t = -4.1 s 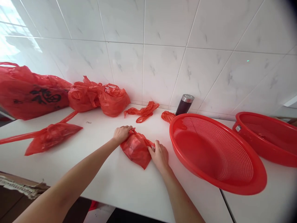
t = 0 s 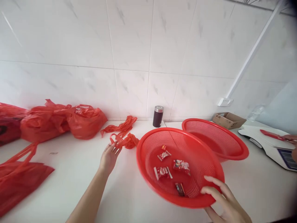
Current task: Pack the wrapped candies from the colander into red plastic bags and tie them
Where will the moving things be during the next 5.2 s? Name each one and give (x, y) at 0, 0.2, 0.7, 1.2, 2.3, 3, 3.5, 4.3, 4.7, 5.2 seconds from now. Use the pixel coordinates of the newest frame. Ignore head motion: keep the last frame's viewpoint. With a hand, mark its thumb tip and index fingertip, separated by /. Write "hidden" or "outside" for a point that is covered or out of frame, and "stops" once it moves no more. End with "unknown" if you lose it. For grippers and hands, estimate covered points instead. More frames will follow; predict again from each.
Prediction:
red plastic bag: (128, 142) (117, 142) (124, 169) (116, 174) (121, 149) (108, 168) (118, 174) (124, 181) (131, 183) (134, 185)
red plastic colander: (180, 166) (179, 152) stops
red and orange wrapped candies: (164, 154) (164, 154) (164, 154) (164, 154) (164, 154) (164, 154) (164, 154) (164, 154) (164, 154) (164, 139)
left hand: (116, 142)/(118, 143) (101, 143)/(103, 145) (90, 170)/(94, 172) (78, 150)/(75, 166) (104, 162)/(111, 155) (83, 159)/(79, 156) (116, 166)/(116, 165) (100, 181)/(114, 172) (108, 177)/(117, 165) (113, 173)/(119, 162)
right hand: (202, 195)/(199, 187) (192, 187)/(195, 175) (141, 178)/(130, 165) (161, 172)/(143, 169) (125, 155)/(118, 157) (127, 180)/(123, 162) (130, 179)/(129, 161) (132, 193)/(129, 167) (141, 150)/(137, 142) (165, 142)/(162, 138)

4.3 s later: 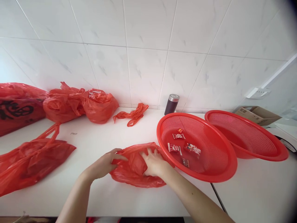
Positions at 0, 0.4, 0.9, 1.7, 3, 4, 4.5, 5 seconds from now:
red plastic bag: (137, 166) (144, 169) (147, 172) (150, 171) (148, 171) (139, 178) (126, 151) (123, 138)
red and orange wrapped candies: (179, 135) (179, 135) (177, 131) (135, 161) (135, 161) (135, 161) hidden hidden
red, white and dark wrapped candies: (185, 152) (185, 152) (185, 152) (178, 149) (148, 169) (148, 169) hidden hidden
left hand: (115, 164)/(127, 157) (123, 162)/(130, 151) (127, 159)/(132, 149) (129, 159)/(131, 147) (128, 160)/(129, 147) (100, 136)/(98, 140) (75, 87)/(75, 90) (76, 91)/(88, 94)
right hand: (144, 178)/(141, 154) (157, 142)/(152, 132) (178, 134)/(175, 130) (181, 161)/(173, 140) unknown

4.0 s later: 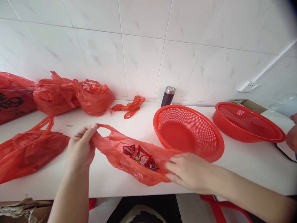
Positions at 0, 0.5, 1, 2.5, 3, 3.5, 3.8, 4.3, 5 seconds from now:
red plastic bag: (135, 161) (123, 138) (117, 121) (107, 144) (99, 138) (109, 137) (113, 138) (115, 135) (109, 135)
left hand: (97, 124)/(95, 129) (68, 72)/(68, 75) (69, 76)/(82, 80) (106, 120)/(121, 113) (75, 138)/(76, 146) (103, 125)/(105, 132) (108, 129)/(108, 132) (107, 134)/(105, 132) (84, 134)/(81, 141)
right hand: (167, 173)/(174, 174) (182, 109)/(173, 110) (163, 94)/(153, 94) (109, 117)/(111, 122) (132, 114)/(138, 122) (119, 130)/(126, 129) (129, 129)/(130, 128) (133, 129)/(132, 128) (131, 123)/(135, 126)

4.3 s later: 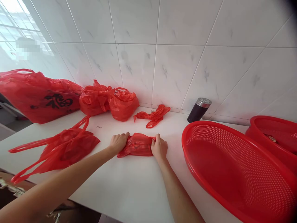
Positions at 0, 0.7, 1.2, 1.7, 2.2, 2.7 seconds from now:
red plastic bag: (137, 146) (135, 149) (132, 156) (78, 163) (82, 166) (82, 166)
left hand: (129, 141)/(127, 138) (110, 140)/(107, 146) (128, 145)/(130, 145) (77, 141)/(75, 134) (64, 140)/(62, 138) (121, 127)/(122, 122)
right hand: (155, 141)/(154, 140) (156, 136)/(159, 141) (159, 136)/(161, 136) (156, 137)/(157, 137) (154, 138)/(155, 138) (152, 139)/(153, 139)

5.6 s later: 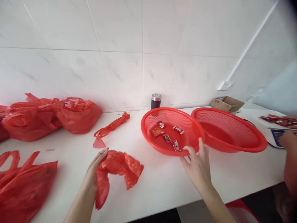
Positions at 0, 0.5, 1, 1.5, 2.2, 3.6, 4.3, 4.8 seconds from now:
red plastic bag: (117, 168) (132, 177) (122, 177) (135, 169) (144, 172) (142, 174) (150, 174) (150, 169)
left hand: (108, 151)/(107, 148) (115, 157)/(112, 156) (116, 161)/(114, 159) (110, 161)/(109, 156) (116, 171)/(116, 168) (118, 173)/(122, 163) (122, 184)/(129, 162) (122, 182)/(127, 153)
right hand: (184, 156)/(185, 150) (155, 160)/(155, 160) (120, 185)/(126, 172) (154, 157)/(155, 158) (176, 165)/(172, 162) (165, 171)/(156, 162) (195, 148)/(190, 152) (163, 135)/(155, 125)

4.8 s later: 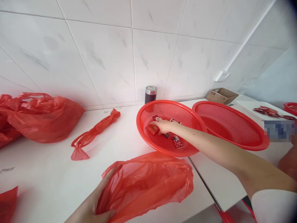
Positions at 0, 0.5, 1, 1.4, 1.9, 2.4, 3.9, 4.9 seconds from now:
red plastic bag: (148, 185) (153, 186) (153, 186) (149, 191) (137, 184) (144, 187) (145, 187) (135, 188)
orange-red packet and dark candy: (155, 129) (157, 130) (159, 123) (137, 178) (143, 177) stops
red and white wrapped candies: (177, 141) (177, 141) (177, 141) (177, 141) (177, 141) (174, 136) (160, 128) (151, 187)
left hand: (113, 210)/(118, 166) (118, 213)/(122, 165) (121, 209)/(121, 165) (125, 206)/(120, 165) (114, 191)/(108, 162) (117, 187)/(116, 162) (115, 187)/(112, 163) (106, 190)/(107, 169)
right hand: (160, 135)/(151, 124) (159, 136)/(153, 125) (163, 130)/(158, 119) (150, 180)/(133, 168) (168, 197)/(144, 165) (172, 148)/(168, 137) (155, 128)/(156, 125) (155, 192)/(145, 172)

